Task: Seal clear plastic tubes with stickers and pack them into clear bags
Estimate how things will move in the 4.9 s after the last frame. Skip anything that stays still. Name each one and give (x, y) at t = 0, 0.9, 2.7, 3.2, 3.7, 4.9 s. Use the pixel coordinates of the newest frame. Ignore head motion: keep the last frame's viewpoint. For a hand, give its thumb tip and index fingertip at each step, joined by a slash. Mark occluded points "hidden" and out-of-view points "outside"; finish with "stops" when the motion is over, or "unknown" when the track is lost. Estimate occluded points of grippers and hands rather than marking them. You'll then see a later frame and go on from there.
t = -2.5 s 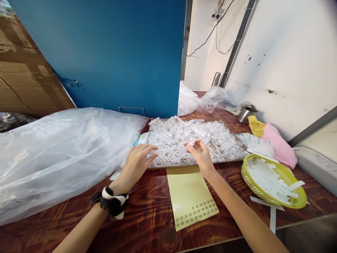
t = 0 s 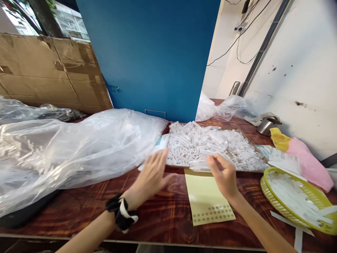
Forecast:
bunch of clear plastic tubes: (200, 166) (202, 220) hidden hidden hidden hidden
clear bag with printed card: (160, 145) (159, 198) (180, 207) (183, 205) (186, 197) (267, 158)
left hand: (174, 170)/(171, 153) (156, 248)/(170, 235) outside/(209, 230) outside (189, 195)/(174, 180) (187, 164)/(191, 160)
right hand: (209, 159)/(210, 168) (215, 210)/(210, 221) (186, 233)/(183, 214) (183, 244)/(178, 222) unknown

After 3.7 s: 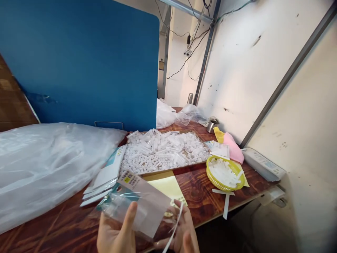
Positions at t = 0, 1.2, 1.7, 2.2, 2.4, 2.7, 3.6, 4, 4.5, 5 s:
clear bag with printed card: (138, 204) (208, 150) stops
clear plastic tube: hidden hidden hidden (142, 165) (147, 163) (148, 165) (146, 170) (144, 173) (153, 182) (154, 182)
left hand: (135, 199)/(124, 191) (141, 171)/(145, 167) (140, 166)/(141, 159) (142, 167)/(143, 165) (143, 168)/(145, 165) (143, 170)/(147, 165) (142, 176)/(146, 170) (144, 177)/(146, 171) (149, 185)/(153, 182) (151, 185)/(153, 182)

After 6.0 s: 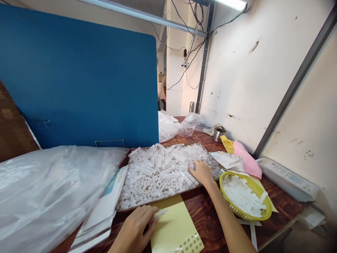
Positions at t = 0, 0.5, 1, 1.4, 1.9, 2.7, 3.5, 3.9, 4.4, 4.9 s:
clear plastic tube: (161, 213) (160, 215) (155, 206) (143, 195) (150, 193) (149, 199) (150, 206) (150, 202) (148, 207) (132, 189)
left hand: (157, 218)/(160, 214) (158, 219)/(160, 216) (151, 213)/(154, 208) (143, 200)/(145, 196) (144, 201)/(149, 191) (145, 203)/(148, 198) (143, 214)/(151, 205) (147, 206)/(152, 203) (141, 216)/(150, 207) (134, 193)/(134, 189)
right hand: (191, 167)/(193, 165) (180, 162)/(181, 166) (169, 173)/(168, 171) (163, 179)/(162, 179) (158, 192)/(151, 187) (152, 200)/(155, 200) (149, 202)/(157, 218) (153, 205)/(152, 204) (148, 204)/(158, 213) (170, 175)/(172, 181)

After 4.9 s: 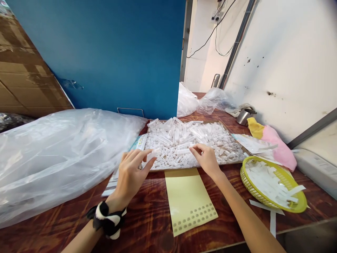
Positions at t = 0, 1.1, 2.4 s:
clear plastic tube: (152, 154) (167, 162) (168, 162)
left hand: (154, 158)/(154, 154) (163, 165)/(164, 161) (165, 164)/(166, 162)
right hand: (189, 148)/(190, 154) (173, 162)/(173, 154) (176, 161)/(177, 165)

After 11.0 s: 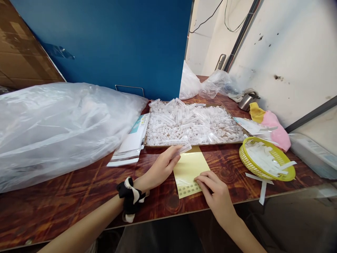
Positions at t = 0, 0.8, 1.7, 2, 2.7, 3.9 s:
clear plastic tube: (184, 149) (186, 151) (188, 161) (188, 162) (188, 163) (187, 166)
left hand: (181, 155)/(187, 147) (182, 156)/(188, 151) (186, 167)/(189, 161) (186, 165)/(188, 164) (186, 165)/(188, 163) (185, 170)/(189, 165)
right hand: (200, 180)/(195, 183) (199, 184)/(193, 183) (198, 161)/(198, 165) (194, 162)/(194, 166) (197, 165)/(195, 169) (193, 165)/(190, 167)

